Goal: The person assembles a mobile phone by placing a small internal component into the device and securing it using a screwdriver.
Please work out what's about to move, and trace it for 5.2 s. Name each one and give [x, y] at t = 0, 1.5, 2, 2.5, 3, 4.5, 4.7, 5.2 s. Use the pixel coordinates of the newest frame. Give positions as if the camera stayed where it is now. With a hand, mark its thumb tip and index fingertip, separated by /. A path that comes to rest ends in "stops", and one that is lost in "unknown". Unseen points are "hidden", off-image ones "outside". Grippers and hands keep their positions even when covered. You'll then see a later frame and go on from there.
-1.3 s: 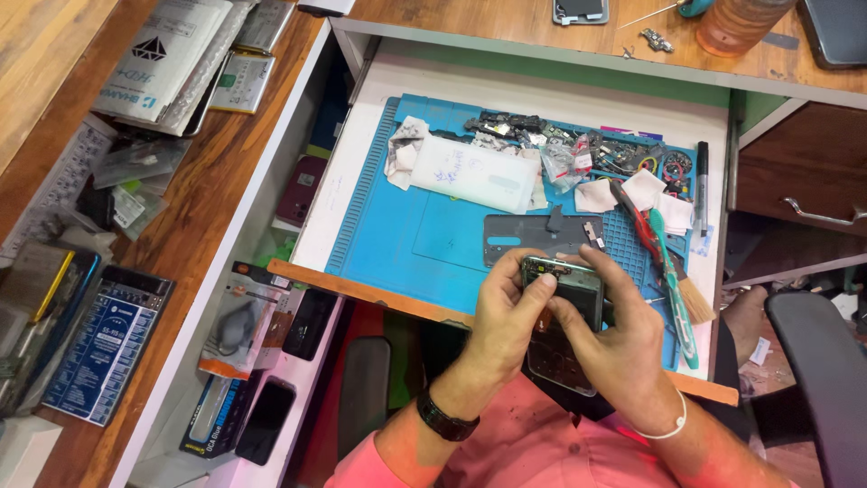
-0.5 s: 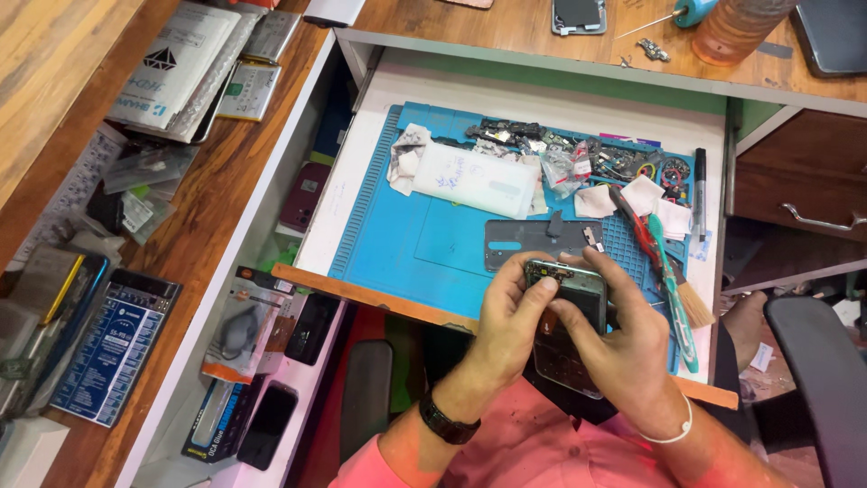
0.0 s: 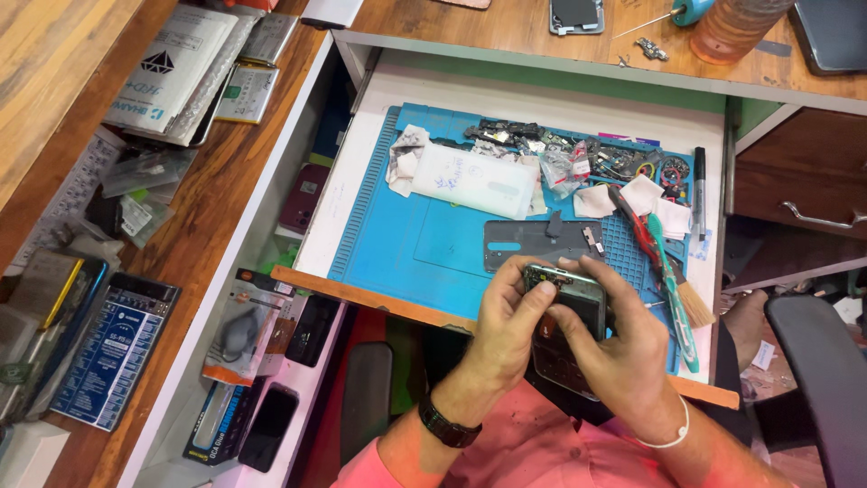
opened smartphone with orange flex cable: [565, 325] [575, 322] [569, 316] [586, 339] [593, 340] [582, 326] stops
left hand: [547, 285]/[548, 272] [566, 322]/[563, 283] [559, 316]/[553, 288] [535, 287]/[563, 268] [549, 301]/[569, 263] [548, 295]/[563, 269] [547, 296]/[560, 271] [549, 300]/[561, 281]
right hand: [557, 308]/[588, 258] [565, 329]/[604, 301] [559, 324]/[595, 294] [587, 306]/[601, 252] [590, 300]/[606, 245] [581, 310]/[563, 294] [586, 312]/[562, 296] [583, 315]/[570, 308]

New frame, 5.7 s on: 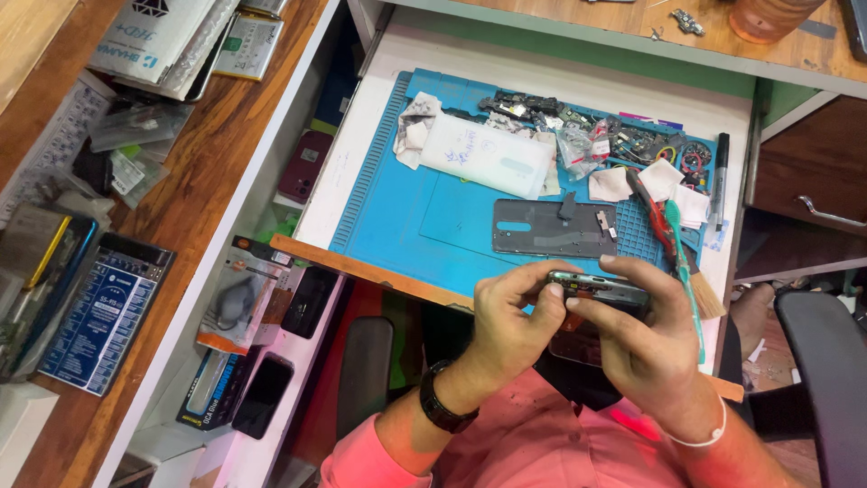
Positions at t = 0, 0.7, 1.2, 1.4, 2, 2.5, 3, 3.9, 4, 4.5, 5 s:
opened smartphone with orange flex cable: [596, 314] [595, 316] [592, 316] [585, 320] [585, 320] [593, 319] [593, 319] [595, 321] [596, 321] [598, 323] [612, 323]
left hand: [557, 281]/[575, 267] [559, 284]/[573, 274] [554, 285]/[569, 276] [549, 280]/[564, 273] [549, 280]/[564, 271] [558, 283]/[575, 268] [558, 283]/[571, 270] [559, 284]/[577, 272] [560, 284]/[578, 271] [559, 286]/[579, 273] [574, 285]/[593, 267]
right hand: [603, 311]/[577, 300] [603, 313]/[577, 305] [599, 316]/[575, 304] [599, 324]/[567, 308] [592, 324]/[571, 307] [603, 322]/[581, 312] [603, 323]/[580, 313] [607, 326]/[584, 316] [608, 326]/[584, 317] [607, 326]/[585, 319] [621, 307]/[605, 296]

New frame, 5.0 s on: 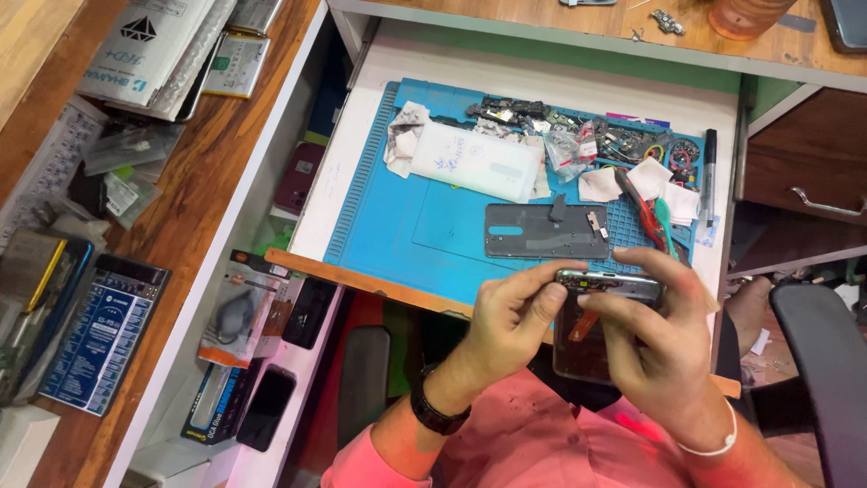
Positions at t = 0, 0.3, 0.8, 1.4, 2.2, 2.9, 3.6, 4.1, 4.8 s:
opened smartphone with orange flex cable: [600, 323] [600, 317] [597, 316] [597, 313] [596, 310] [584, 339] [592, 341] [586, 333] [589, 331]
left hand: [561, 287]/[580, 268] [570, 289]/[578, 263] [568, 291]/[577, 264] [563, 287]/[574, 267] [562, 290]/[569, 271] [557, 276]/[572, 255] [547, 278]/[571, 252] [556, 285]/[573, 260] [559, 292]/[574, 281]
right hand: [609, 306]/[592, 296] [605, 303]/[582, 288] [603, 303]/[580, 293] [601, 307]/[581, 295] [603, 309]/[579, 297] [596, 293]/[579, 284] [600, 295]/[582, 284] [597, 296]/[609, 283] [588, 313]/[614, 317]

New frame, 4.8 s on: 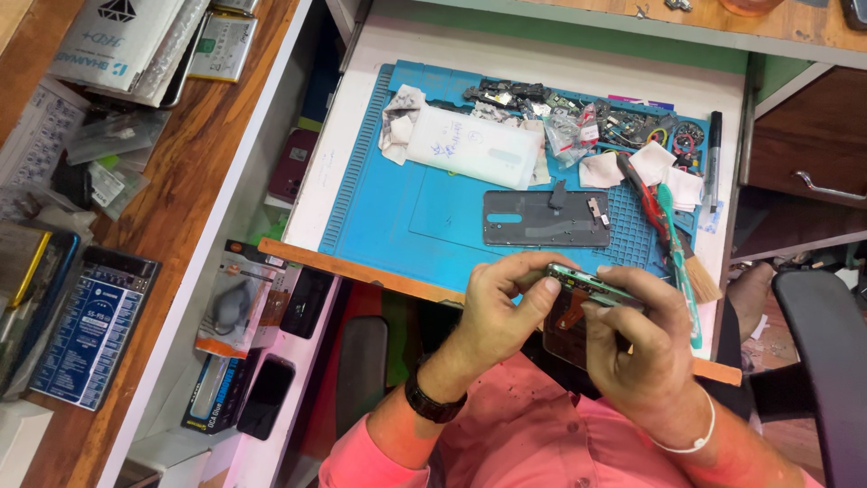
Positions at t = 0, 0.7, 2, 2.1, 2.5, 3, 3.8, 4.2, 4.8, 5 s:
opened smartphone with orange flex cable: [587, 319] [582, 320] [582, 328] [577, 317] [584, 303] [600, 288] stops
teal precision screwdriver: hidden hidden hidden hidden [645, 266] [615, 324] [606, 327] [604, 324] stops
left hand: [556, 280]/[572, 268] [552, 282]/[565, 271] [548, 265]/[553, 259] [539, 262]/[545, 257] [544, 259]/[557, 241] [559, 270]/[571, 255] stops
right hand: [585, 301]/[612, 305] [583, 305]/[603, 313] [585, 283]/[606, 246] [619, 270]/[617, 239] [649, 279]/[649, 258] [589, 306]/[595, 279] [579, 307]/[581, 284] [576, 305]/[579, 282] stops

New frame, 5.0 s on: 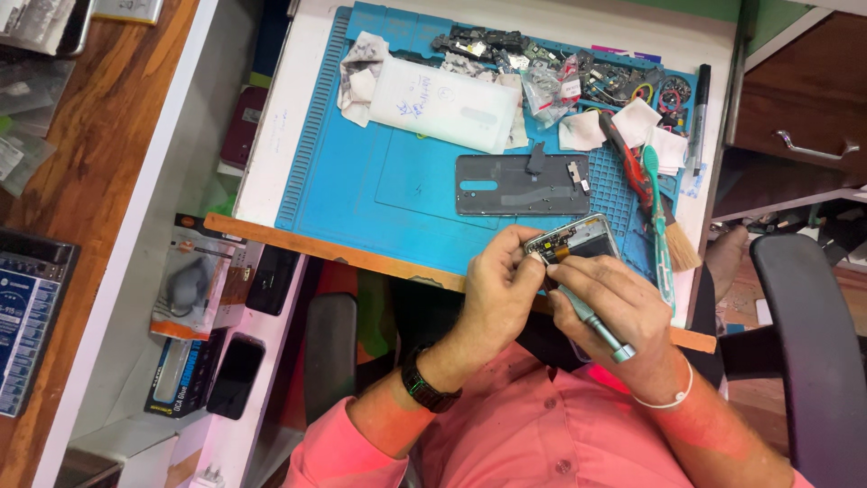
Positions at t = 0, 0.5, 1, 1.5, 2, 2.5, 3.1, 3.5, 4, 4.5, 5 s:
opened smartphone with orange flex cable: [581, 278] [579, 275] [580, 275] [578, 276] [580, 280] [573, 281] [587, 300] [607, 311] stops
teal precision screwdriver: [585, 312] [585, 310] [590, 314] [586, 311] [586, 314] [579, 308] [750, 328] [674, 326] [675, 338] stops
left hand: [538, 253]/[549, 242] [537, 253]/[547, 238] [540, 253]/[552, 235] [538, 251]/[549, 236] [535, 254]/[547, 241] [532, 254]/[541, 239] [536, 258]/[554, 244] [547, 272]/[572, 252] [546, 277]/[577, 259] [546, 281]/[577, 267] [545, 280]/[578, 266]
right hand: [553, 288]/[557, 267] [556, 286]/[559, 264] [560, 288]/[564, 264] [552, 285]/[558, 265] [554, 291]/[556, 268] [549, 288]/[552, 264] [685, 310]/[702, 277] [613, 328]/[640, 288] stops

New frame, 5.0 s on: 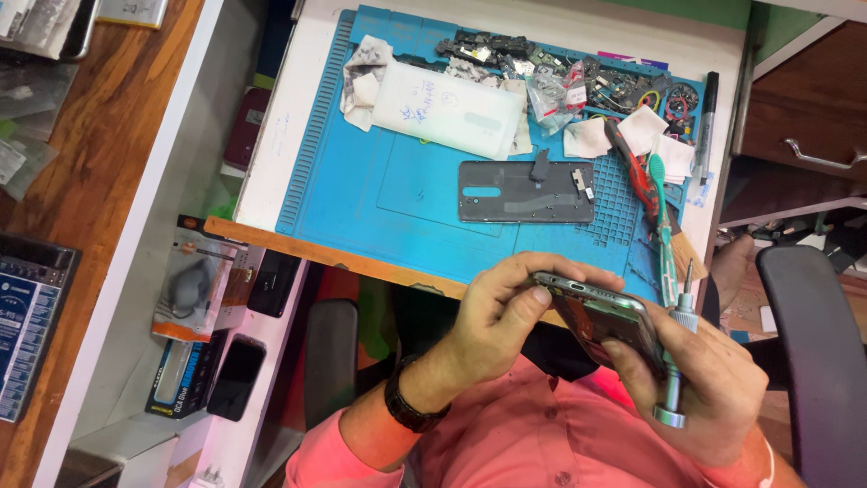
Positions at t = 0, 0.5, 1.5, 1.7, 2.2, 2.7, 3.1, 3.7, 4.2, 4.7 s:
opened smartphone with orange flex cable: [603, 323] [608, 324] [600, 322] [604, 321] [606, 325] [612, 332] [612, 333] [617, 341] [597, 330] [570, 322]
teal precision screwdriver: [679, 351] [684, 353] [676, 354] [677, 350] [681, 349] [682, 331] [682, 322] [681, 317] [661, 313] [636, 319]
left hand: [545, 290]/[578, 276] [550, 291]/[583, 272] [544, 287]/[566, 272] [544, 287]/[570, 275] [547, 289]/[573, 265] [545, 285]/[576, 244] [548, 289]/[577, 239] [555, 290]/[576, 238] [561, 294]/[570, 233] [542, 264]/[560, 249]
right hand: [610, 338]/[643, 300] [617, 341]/[652, 303] [608, 338]/[644, 306] [611, 339]/[642, 301] [619, 339]/[649, 305] [628, 325]/[641, 287] [632, 321]/[636, 285] [634, 317]/[626, 288] [613, 310]/[610, 278] [584, 314]/[592, 278]

